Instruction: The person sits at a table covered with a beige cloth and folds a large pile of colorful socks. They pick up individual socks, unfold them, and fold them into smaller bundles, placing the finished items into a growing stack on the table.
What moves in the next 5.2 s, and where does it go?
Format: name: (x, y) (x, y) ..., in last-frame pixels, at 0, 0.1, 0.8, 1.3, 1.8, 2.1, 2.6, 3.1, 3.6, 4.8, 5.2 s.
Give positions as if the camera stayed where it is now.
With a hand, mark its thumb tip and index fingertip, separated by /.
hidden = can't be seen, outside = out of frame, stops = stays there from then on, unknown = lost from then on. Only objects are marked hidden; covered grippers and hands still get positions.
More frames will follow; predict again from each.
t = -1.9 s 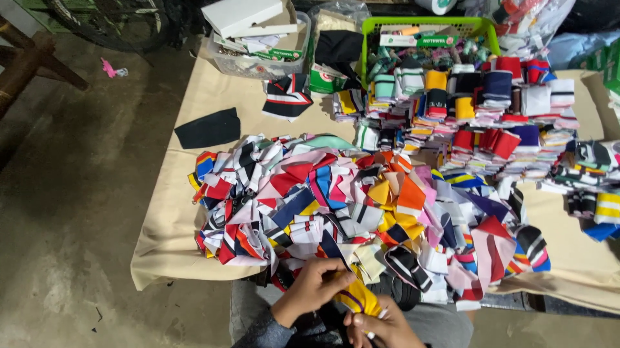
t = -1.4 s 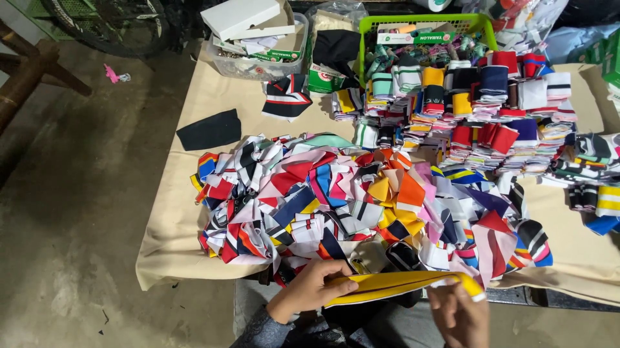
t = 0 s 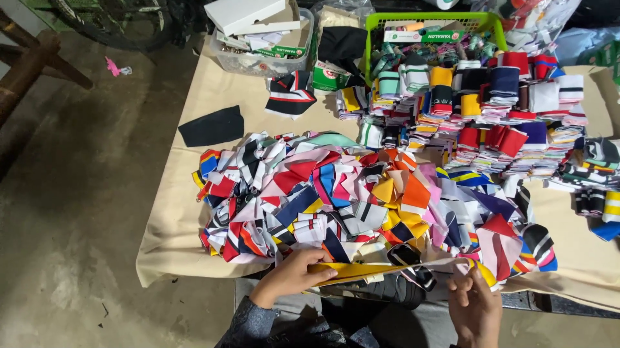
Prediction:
yellow sock strip with purple stripe and cream reverse: (399, 270) (397, 270) (432, 276) (434, 292) (369, 300) (365, 309) (394, 272) (387, 280) (351, 315) (344, 291) (332, 285)
left hand: (337, 272)/(333, 272) (337, 271)/(334, 269) (332, 282)/(328, 279) (279, 274)/(265, 281) (364, 313)/(370, 311) (349, 311)/(350, 306) (330, 270)/(333, 264) (345, 276)/(338, 292) (349, 306)/(365, 304) (340, 291)/(354, 292) (322, 265)/(329, 265)
right hand: (475, 269)/(469, 277) (470, 268)/(467, 272) (547, 275)/(537, 281) outside/(612, 305) (379, 329)/(370, 326) (406, 306)/(396, 300) (449, 275)/(444, 284) (347, 297)/(345, 281) (350, 314)/(349, 298) (353, 292)/(357, 274) (381, 273)/(381, 260)

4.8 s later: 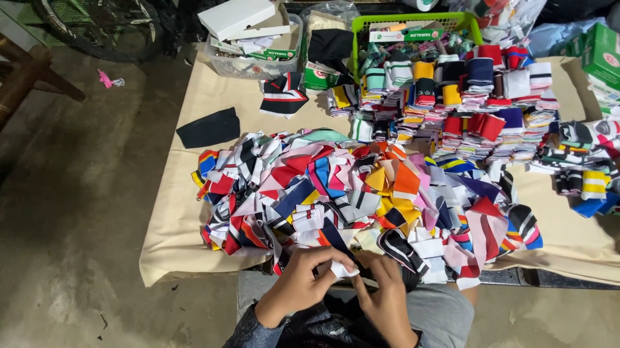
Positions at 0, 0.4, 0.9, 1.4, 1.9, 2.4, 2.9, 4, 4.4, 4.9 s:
yellow sock strip with purple stripe and cream reverse: (344, 271) (333, 270) (345, 268) (344, 289) (339, 285) (353, 283) (358, 295) (343, 272) (330, 267) (342, 254)
left hand: (340, 269)/(354, 268) (322, 251)/(328, 250) (346, 265)/(352, 260) (349, 259)/(349, 249) (346, 263)/(348, 254) (335, 269)/(340, 255) (356, 278)/(354, 297) (339, 247)/(351, 250) (287, 215)/(293, 201) (270, 212)/(278, 203)
right hand: (353, 273)/(355, 256) (379, 257)/(378, 244) (371, 277)/(380, 257) (347, 300)/(351, 300) (332, 300)/(334, 297) (365, 283)/(353, 290) (363, 286)/(345, 289) (342, 292)/(335, 281) (368, 303)/(361, 300) (408, 290)/(408, 294)

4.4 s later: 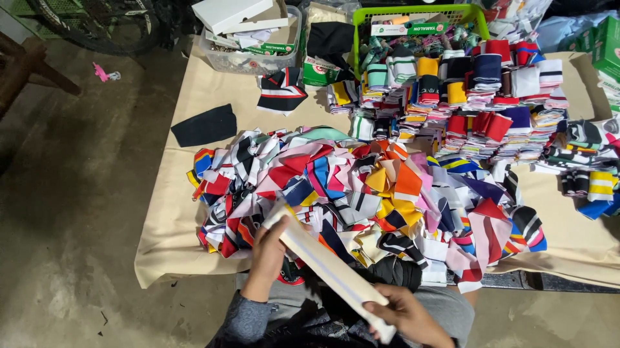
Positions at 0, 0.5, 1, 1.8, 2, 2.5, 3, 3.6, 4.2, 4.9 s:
yellow sock strip with purple stripe and cream reverse: (329, 271) (341, 257) (345, 257) (355, 271) (353, 271) (351, 265) (348, 260) (348, 254) (348, 251) (352, 276)
left hand: (286, 218)/(292, 202) (268, 214)/(277, 204) (324, 245)/(326, 227) (358, 277)/(375, 261) (354, 293)/(379, 262) (359, 277)/(368, 259) (351, 261)/(367, 252) (352, 258)/(366, 253) (351, 251)/(369, 242) (340, 250)/(356, 257)
right hand: (368, 308)/(361, 304) (409, 294)/(409, 298) (383, 288)/(379, 288) (360, 278)/(354, 280) (362, 277)/(355, 276) (363, 279)/(354, 267) (353, 281)/(361, 262) (350, 283)/(357, 257) (347, 280)/(344, 261) (352, 288)/(354, 283)

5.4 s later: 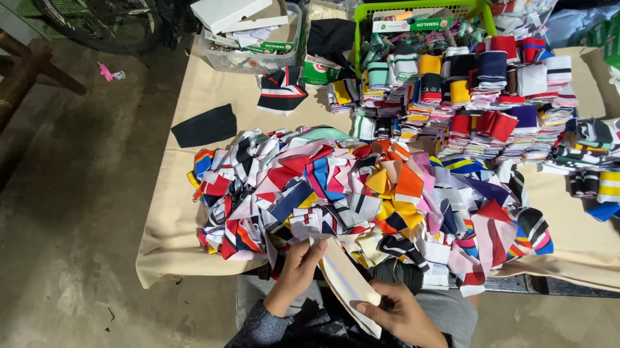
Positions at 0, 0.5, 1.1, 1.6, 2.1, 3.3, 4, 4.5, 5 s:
yellow sock strip with purple stripe and cream reverse: (347, 282) (339, 273) (356, 262) (355, 253) (350, 247) (350, 250) (360, 253) stops
left hand: (323, 245)/(326, 258) (324, 246)/(328, 235) (322, 253)/(322, 217) (322, 242)/(325, 232) (313, 230)/(313, 224) (316, 233)/(323, 231) (330, 245)/(329, 242) (329, 250)/(325, 246) (325, 241)/(322, 245)
right hand: (355, 305)/(351, 304) (355, 300)/(347, 296) (386, 277)/(387, 286) (390, 255)/(390, 246) (390, 255)/(392, 246) (390, 250)/(391, 248) (400, 250)/(399, 250) stops

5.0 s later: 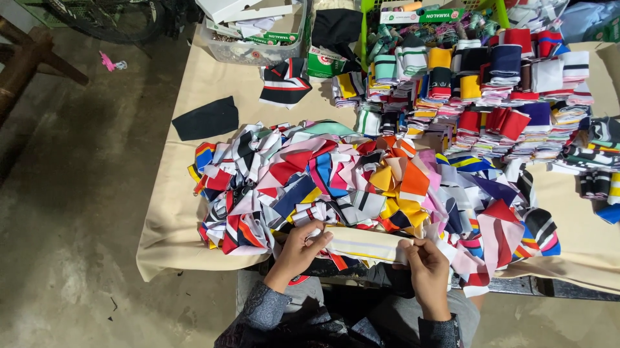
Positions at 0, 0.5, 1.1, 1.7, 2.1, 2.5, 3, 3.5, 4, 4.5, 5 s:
right hand: (406, 243)/(407, 245) (405, 241)/(405, 242) (398, 248)/(406, 246) (401, 246)/(403, 244) (400, 246)/(403, 245) (400, 247)/(404, 244) (401, 247)/(404, 243) (396, 247)/(393, 247) (401, 242)/(399, 232) (398, 239)/(397, 236) (398, 241)/(400, 239)

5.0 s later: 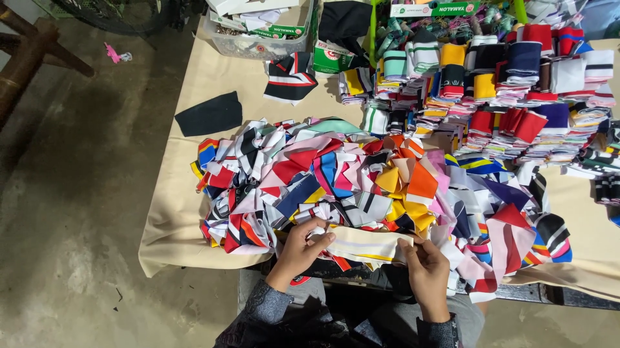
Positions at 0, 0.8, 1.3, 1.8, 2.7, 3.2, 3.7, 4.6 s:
yellow sock strip with purple stripe and cream reverse: (368, 245) (369, 244) (382, 243) (363, 237) (371, 241) (372, 250) (366, 243) (367, 247)
left hand: (333, 235)/(331, 234) (330, 233)/(329, 235) (352, 229)/(357, 227) (350, 224)/(354, 220) (372, 262)/(376, 255) (370, 247)/(375, 244) (354, 230)/(356, 232) (360, 242)/(360, 233)
right hand: (403, 243)/(406, 242) (415, 246)/(414, 241) (420, 246)/(417, 243) (382, 236)/(382, 229) (373, 251)/(379, 238) (375, 257)/(378, 241) (373, 245)/(376, 245) (377, 253)/(381, 244)

